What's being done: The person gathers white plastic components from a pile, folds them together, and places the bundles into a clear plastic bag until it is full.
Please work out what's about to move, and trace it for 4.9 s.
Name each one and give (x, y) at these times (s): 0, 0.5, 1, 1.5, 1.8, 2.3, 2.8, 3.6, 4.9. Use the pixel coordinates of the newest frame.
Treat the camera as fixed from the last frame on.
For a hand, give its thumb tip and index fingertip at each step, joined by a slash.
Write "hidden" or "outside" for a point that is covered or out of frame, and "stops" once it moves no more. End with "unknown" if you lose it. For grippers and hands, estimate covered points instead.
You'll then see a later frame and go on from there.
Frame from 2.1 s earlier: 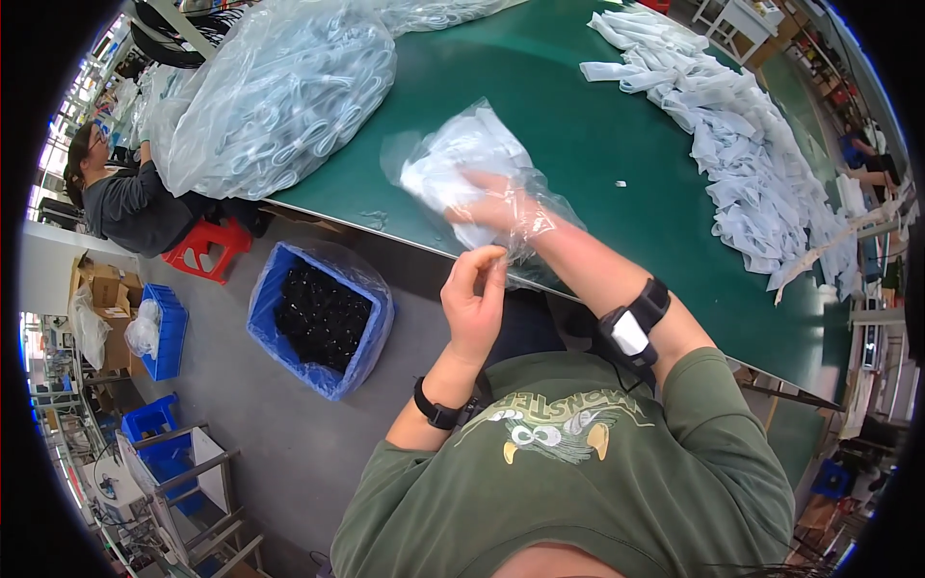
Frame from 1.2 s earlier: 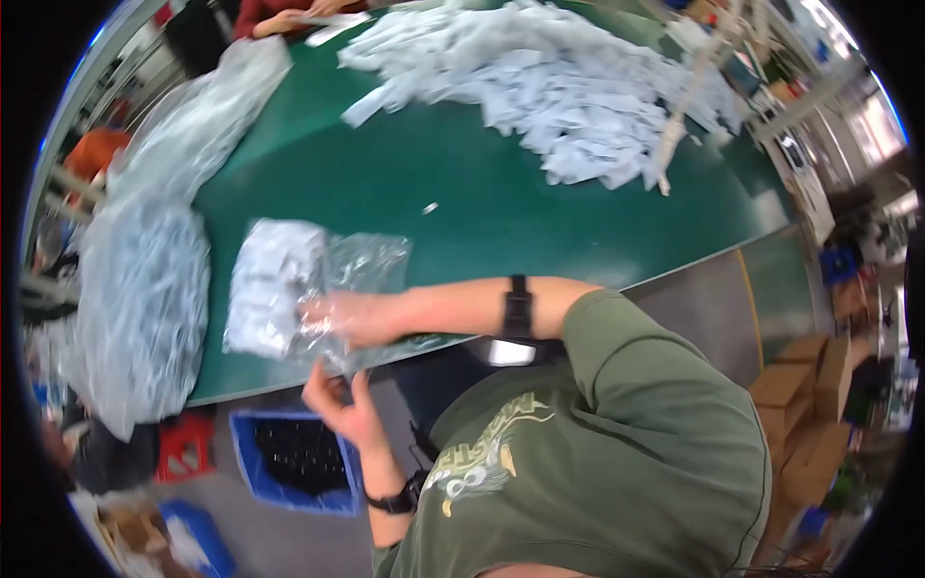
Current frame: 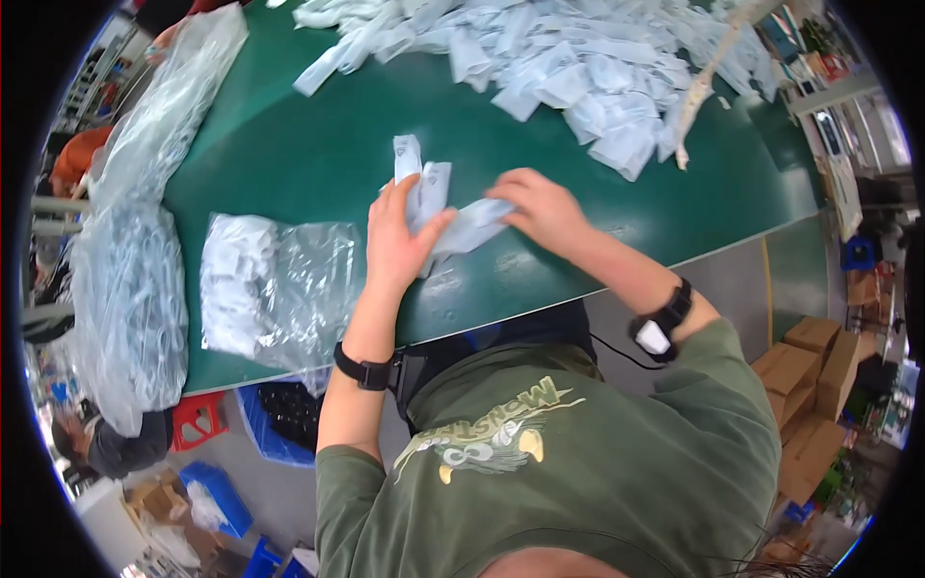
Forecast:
bundle of white plastic sleeves 2: (434, 214) (471, 231) (461, 247) (449, 248) (455, 244) (466, 254) (451, 241) (436, 192) (409, 313)
left hand: (440, 217)/(413, 182) (470, 266)/(465, 200) (462, 285)/(461, 218) (456, 292)/(427, 229) (455, 278)/(429, 208) (456, 294)/(443, 219) (460, 292)/(429, 196) (453, 248)/(399, 199) (288, 353)/(274, 346)
right hand: (500, 220)/(484, 193) (564, 144)/(571, 120) (495, 158)/(481, 135) (476, 186)/(463, 165) (463, 208)/(449, 194) (544, 169)/(535, 152) (456, 216)/(458, 171) (452, 239)/(479, 189) (450, 326)/(389, 276)

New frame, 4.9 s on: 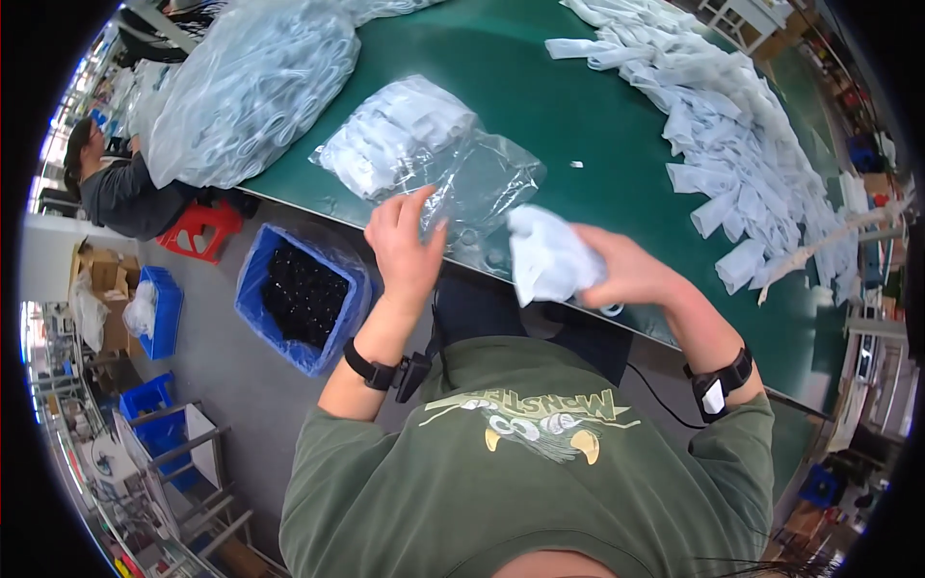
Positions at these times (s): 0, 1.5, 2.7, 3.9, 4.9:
clear plastic packing bag: (431, 162) (386, 162) (400, 155) (406, 168) (406, 168)
bundle of white plastic sleeves 2: (554, 257) (389, 137) hidden hidden hidden
bundle of white plastic sleeves 3: hidden hidden hidden (632, 227) (629, 264)
left hand: (426, 212)/(425, 195) (440, 232)/(440, 227) (432, 235)/(415, 204) (607, 218)/(640, 203) (602, 273)/(637, 239)
right hand: (582, 286)/(554, 221) (385, 202)/(354, 172) (365, 206)/(343, 180) (701, 207)/(717, 201) (701, 255)/(718, 240)

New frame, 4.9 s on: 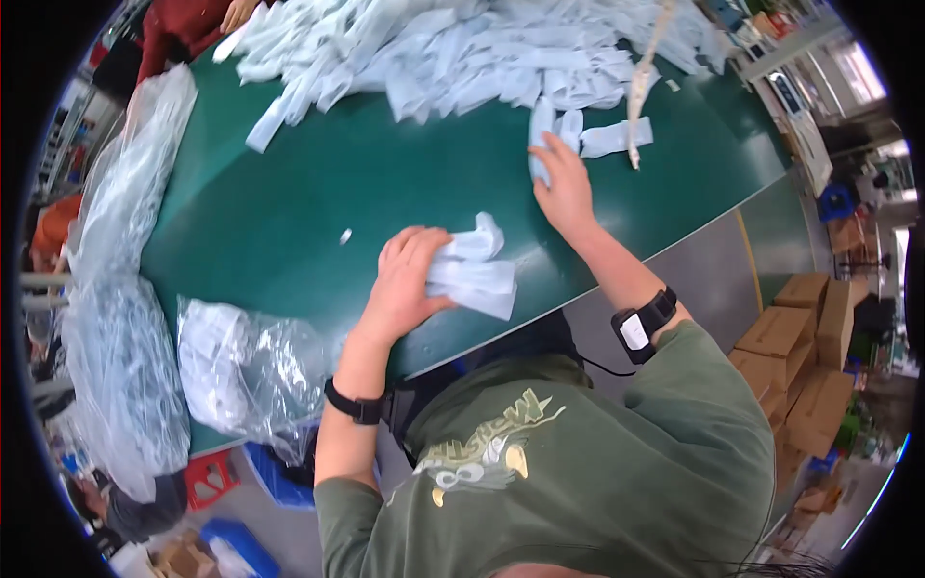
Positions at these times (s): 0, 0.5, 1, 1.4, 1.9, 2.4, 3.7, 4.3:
clear plastic packing bag: (253, 371) (253, 371) (253, 371) (253, 371) (253, 371) (253, 371) (229, 367) (236, 309)
bundle of white plastic sleeves 3: (465, 272) (452, 254) (437, 260) (419, 259) (378, 263) (388, 241) (262, 354) (202, 317)
left hand: (450, 301)/(450, 246) (445, 301)/(436, 237) (449, 289)/(419, 204) (342, 426)/(283, 417) (267, 398)/(212, 387) (407, 280)/(350, 213) (228, 403)/(216, 392) (218, 396)/(208, 390)
right hand: (537, 176)/(540, 146) (451, 211)/(443, 183) (465, 289)/(419, 231) (465, 270)/(414, 234) (392, 283)/(371, 270) (423, 266)/(368, 204) (288, 384)/(254, 351) (210, 320)/(196, 290)

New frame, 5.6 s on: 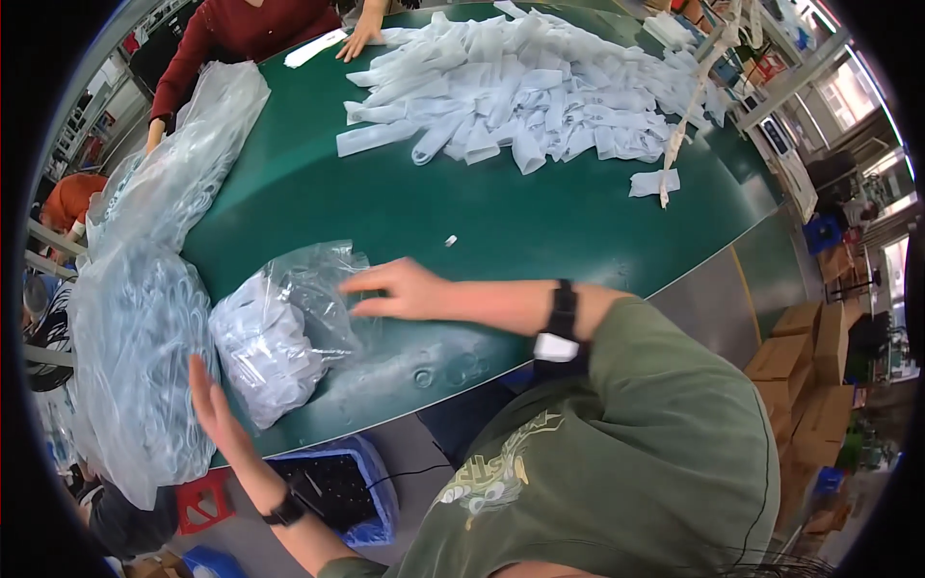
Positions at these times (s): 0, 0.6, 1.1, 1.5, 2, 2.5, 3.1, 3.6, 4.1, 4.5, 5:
bundle of white plastic sleeves 4: hidden (484, 214) (482, 233) (483, 250) (505, 258) (502, 262) (502, 260) (506, 262) (506, 256) (496, 247) (493, 251)
left hand: (222, 371)/(208, 341) (460, 255)/(438, 220) (502, 282)/(473, 238) (484, 279)/(481, 255) (500, 293)/(496, 241) (499, 297)/(498, 247) (501, 296)/(499, 244) (502, 294)/(498, 243) (503, 289)/(499, 242) (503, 283)/(488, 231) (498, 273)/(474, 209)
right hand: (360, 308)/(345, 273) (469, 257)/(452, 236) (515, 260)/(498, 246) (486, 227)/(468, 214) (498, 197)/(485, 182) (457, 186)/(444, 170) (458, 156)/(448, 131) (481, 138)/(478, 134) (477, 143)/(475, 135) (473, 218)/(457, 203) (517, 266)/(472, 223)

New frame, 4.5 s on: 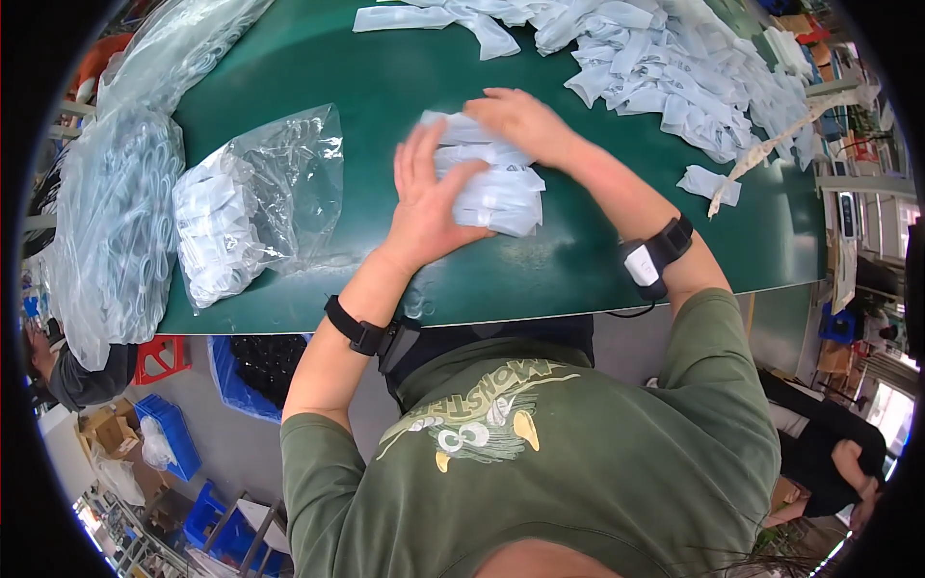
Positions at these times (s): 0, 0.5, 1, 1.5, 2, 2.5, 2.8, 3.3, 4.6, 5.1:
clear plastic packing bag: (257, 204) (257, 204) (236, 220) (248, 233) (264, 235) stops
bundle of white plastic sleeves 4: (486, 176) (478, 182) (331, 181) (273, 234) (291, 262) stops
bundle of white plastic sleeves 5: hidden hidden hidden hidden hidden (459, 185) (492, 196) (495, 196) (504, 205) (502, 204)
left hand: (483, 219)/(479, 156) (481, 206)/(472, 126) (308, 235)/(298, 245) (359, 276)/(369, 281) (429, 298)/(437, 304) (483, 178)/(481, 154) (493, 178)/(492, 159) (474, 161)/(476, 157) (489, 166)/(488, 148) (489, 166)/(479, 134)
right hand: (472, 134)/(461, 113) (507, 205)/(468, 140) (383, 180)/(344, 120) (294, 280)/(276, 216) (547, 102)/(536, 82) (510, 159)/(503, 141) (607, 122)/(616, 113) (603, 110)/(614, 97) (538, 126)/(534, 110) (528, 93)/(545, 91)

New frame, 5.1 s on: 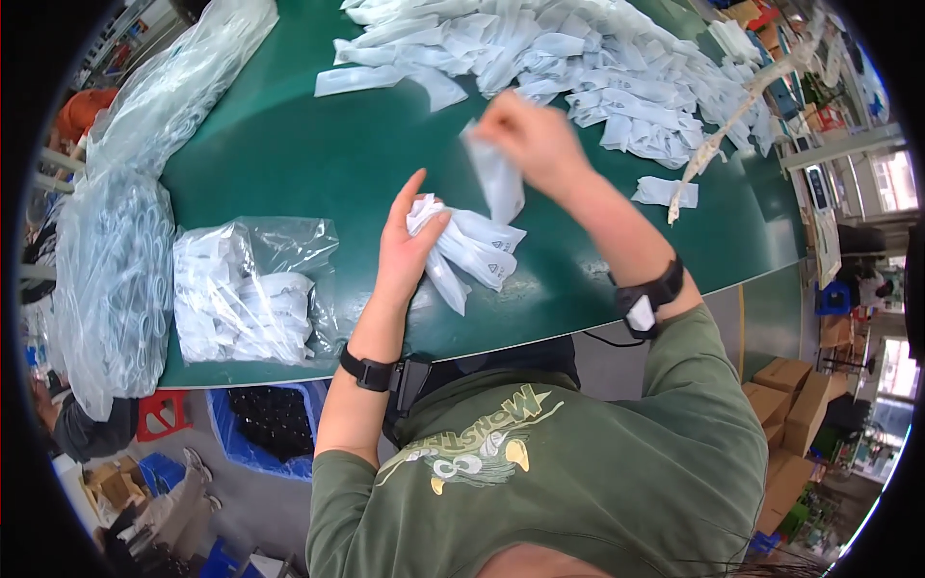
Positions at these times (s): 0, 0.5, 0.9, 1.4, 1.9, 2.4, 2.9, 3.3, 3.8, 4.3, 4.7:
clear plastic packing bag: (253, 292) (253, 292) (253, 292) (253, 292) (253, 292) (253, 292) (234, 296) (230, 296) (234, 283) (227, 286) (235, 284)
bundle of white plastic sleeves 5: (462, 247) (466, 241) (465, 238) (439, 222) (467, 232) (447, 234) (307, 284) (276, 254) (275, 231) (261, 249) (275, 244)
left hand: (445, 213)/(435, 185) (438, 208)/(436, 206) (439, 206)/(436, 200) (434, 214)/(395, 191) (466, 274)/(452, 195) (452, 271)/(433, 191) (256, 289)/(243, 273) (239, 242)/(234, 242) (291, 276)/(289, 270) (293, 287)/(291, 281) (298, 281)/(296, 277)
right hand: (471, 141)/(486, 136) (529, 127)/(538, 120) (530, 159)/(536, 142) (464, 274)/(452, 198) (465, 255)/(483, 176) (476, 257)/(434, 202) (359, 289)/(319, 254) (308, 257)/(282, 218) (300, 247)/(281, 205) (284, 264)/(256, 229) (297, 263)/(274, 221)

